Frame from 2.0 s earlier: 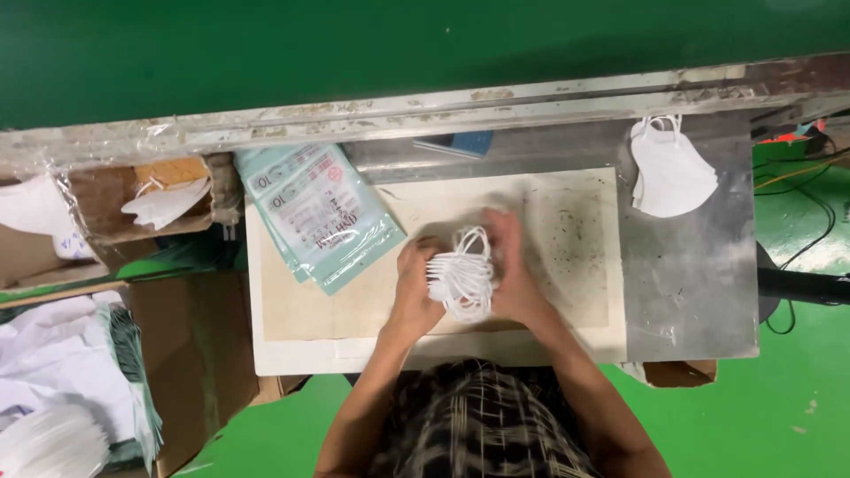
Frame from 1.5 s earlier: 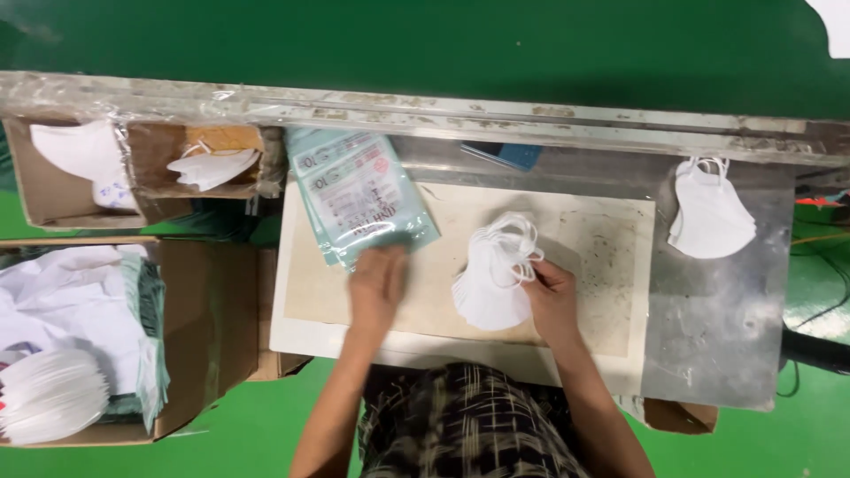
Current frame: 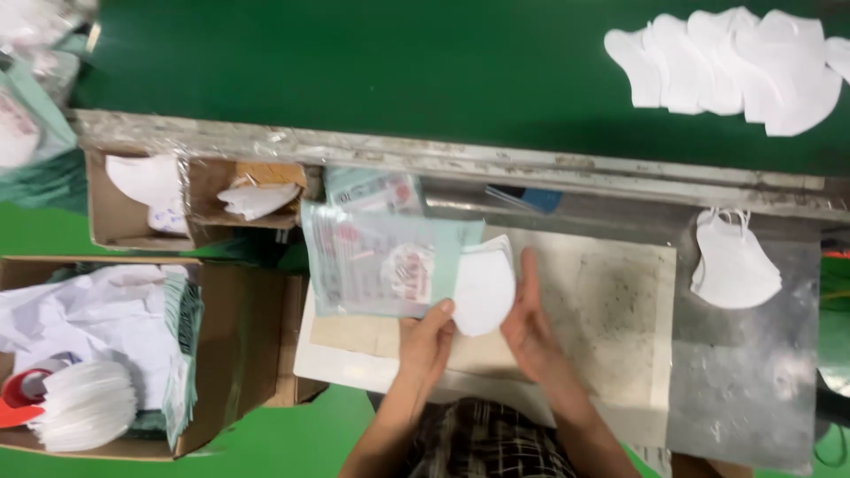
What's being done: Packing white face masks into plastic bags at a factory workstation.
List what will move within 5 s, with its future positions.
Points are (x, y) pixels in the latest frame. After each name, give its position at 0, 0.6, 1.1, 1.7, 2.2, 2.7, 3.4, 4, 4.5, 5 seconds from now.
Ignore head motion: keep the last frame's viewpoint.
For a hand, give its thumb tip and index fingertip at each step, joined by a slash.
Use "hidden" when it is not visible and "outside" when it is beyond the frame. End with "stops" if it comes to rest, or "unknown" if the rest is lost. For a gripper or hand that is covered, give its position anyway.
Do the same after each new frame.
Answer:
stack of white face masks: (483, 285) (477, 325) (452, 387) (464, 374) (476, 381) (492, 401) outside hidden hidden hidden
teal printed plastic bag: (385, 263) (435, 327) (457, 377) (466, 369) (473, 381) (488, 390) outside hidden hidden hidden
stack of white face masks: hidden hidden hidden hidden hidden hidden hidden outside outside (819, 37)
left hand: (450, 306)/(438, 274) (485, 369)/(495, 349) (472, 342)/(466, 326) (466, 328)/(466, 312) (480, 331)/(479, 320) (502, 341)/(502, 328) (407, 244)/(430, 243) (594, 324)/(570, 318) (542, 145)/(531, 139) (667, 72)/(647, 27)
right hand: (527, 285)/(503, 254) (518, 312)/(513, 297) (513, 339)/(499, 316) (538, 310)/(538, 298) (516, 329)/(522, 305) (526, 332)/(532, 325) (529, 247)/(530, 238) (516, 260)/(521, 251) (663, 218)/(681, 197) (696, 117)/(707, 90)

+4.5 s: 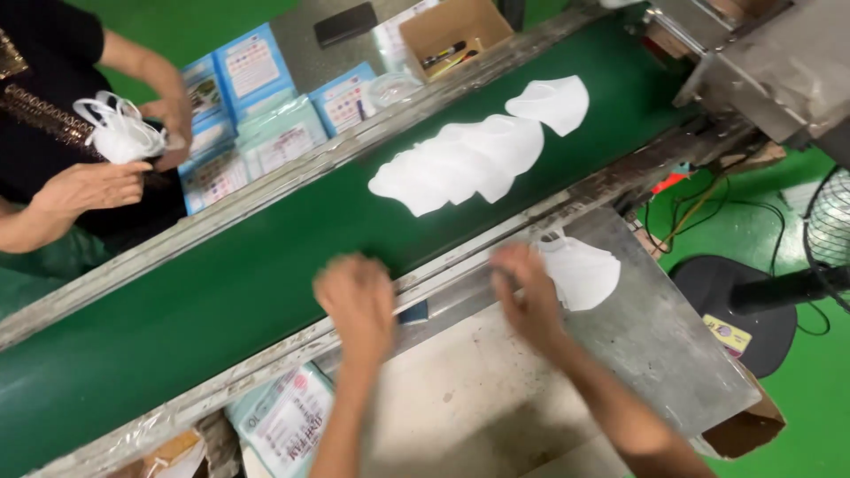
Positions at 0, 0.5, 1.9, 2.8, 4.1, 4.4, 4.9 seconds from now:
stack of white face masks: (458, 163) (448, 165) (413, 461) outside (399, 451) (402, 433) (377, 447)
teal printed plastic bag: (290, 422) (290, 422) (290, 422) (290, 422) (290, 422) (290, 422) (300, 406)
left hand: (386, 277)/(379, 276) (433, 185)/(404, 167) (448, 429)/(418, 400) (400, 463)/(394, 452) (449, 438)/(417, 422) (337, 441)/(333, 427) (360, 460)/(338, 439)
right hand: (496, 279)/(494, 261) (470, 202)/(465, 181) (462, 424)/(449, 352) (498, 345)/(478, 317) (461, 431)/(440, 403) (456, 391)/(448, 374) (430, 398)/(424, 387)

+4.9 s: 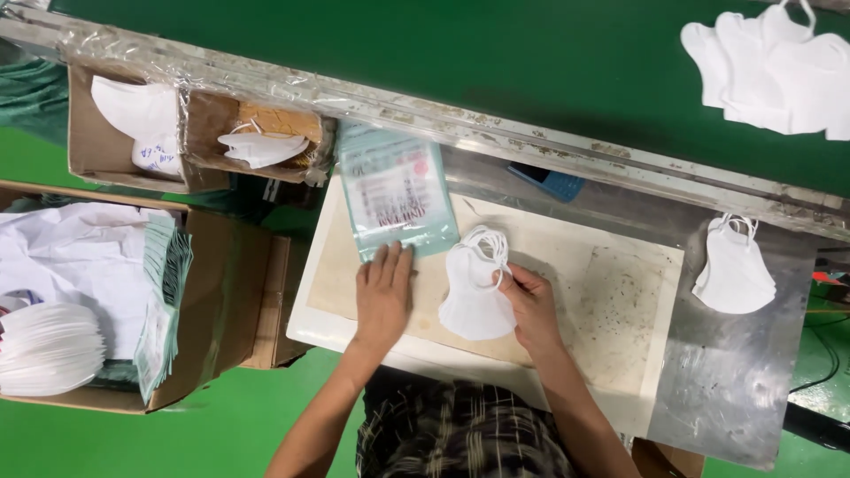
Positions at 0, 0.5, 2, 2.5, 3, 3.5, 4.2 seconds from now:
stack of white face masks: (477, 288) (456, 302) (445, 287) (466, 363) (479, 333) (496, 319) (315, 56)
teal printed plastic bag: (397, 197) (399, 220) (449, 298) (508, 377) (513, 358) (523, 349) (274, 61)
left hand: (408, 277)/(406, 248) (410, 288)/(414, 276) (473, 300)/(479, 286) (486, 355)/(481, 339) (461, 304)/(461, 293) (476, 311)/(477, 300) (260, 182)/(281, 179)
right hand: (497, 276)/(492, 263) (479, 285)/(469, 278) (501, 297)/(493, 271) (496, 342)/(486, 343) (534, 306)/(536, 297) (517, 328)/(528, 294) (576, 261)/(584, 244)

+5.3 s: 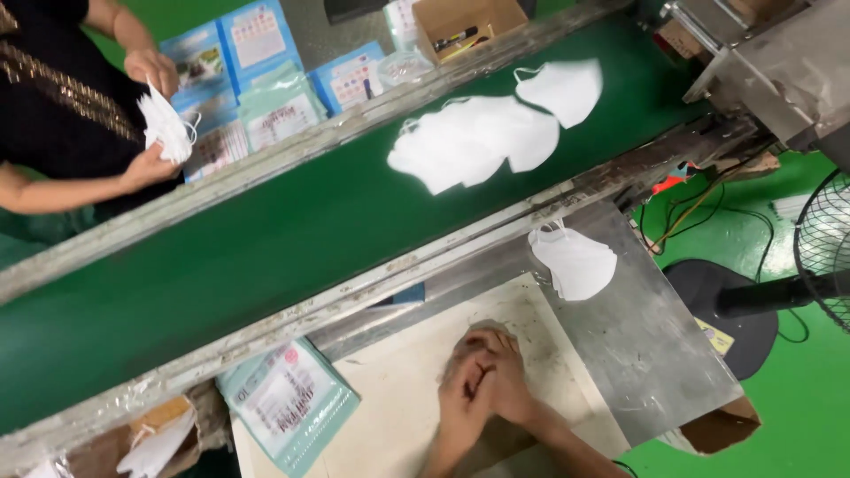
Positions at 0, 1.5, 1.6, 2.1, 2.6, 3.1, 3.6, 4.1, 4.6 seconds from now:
stack of white face masks: (471, 143) (446, 377) (441, 379) (430, 385) (412, 406) (424, 398) (427, 396) (421, 405) (412, 430)
teal printed plastic bag: (288, 402) (288, 402) (288, 402) (288, 402) (288, 402) (288, 402) (288, 402) (320, 393) (340, 406)
left hand: (481, 371)/(480, 353) (455, 403)/(415, 352) (457, 407)/(411, 354) (429, 420)/(417, 400) (409, 456)/(394, 429) (412, 430)/(396, 409) (364, 423)/(355, 404) (358, 446)/(350, 429) (370, 450)/(366, 447)
right hand: (463, 371)/(463, 347) (454, 389)/(444, 317) (450, 394)/(443, 321) (464, 396)/(459, 321) (493, 355)/(455, 335) (450, 414)/(440, 394) (440, 383)/(433, 373) (430, 390)/(423, 379) (415, 410)/(410, 403)

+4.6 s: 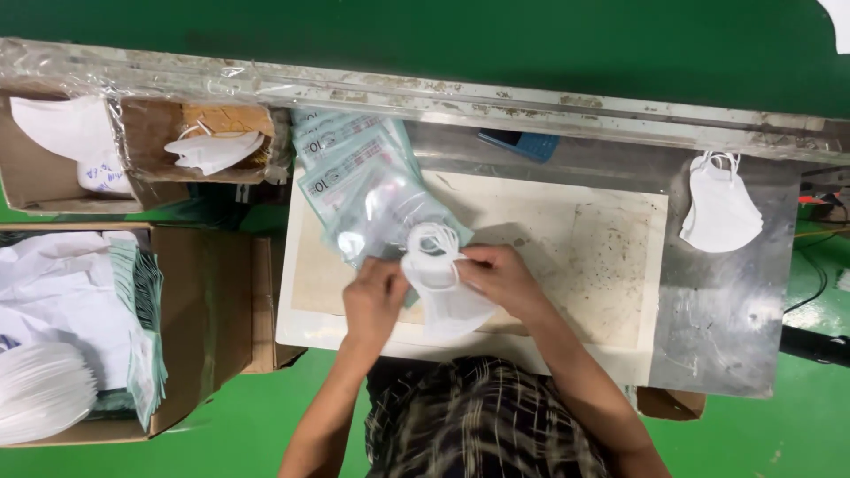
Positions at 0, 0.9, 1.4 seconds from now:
stack of white face masks: (445, 281) (493, 257) (488, 253)
teal printed plastic bag: (389, 223) (407, 240) (476, 258)
left hand: (399, 277)/(399, 273) (459, 275)/(448, 247) (527, 321)/(538, 321)
right hand: (456, 267)/(450, 258) (536, 271)/(496, 235) (540, 265)/(538, 248)

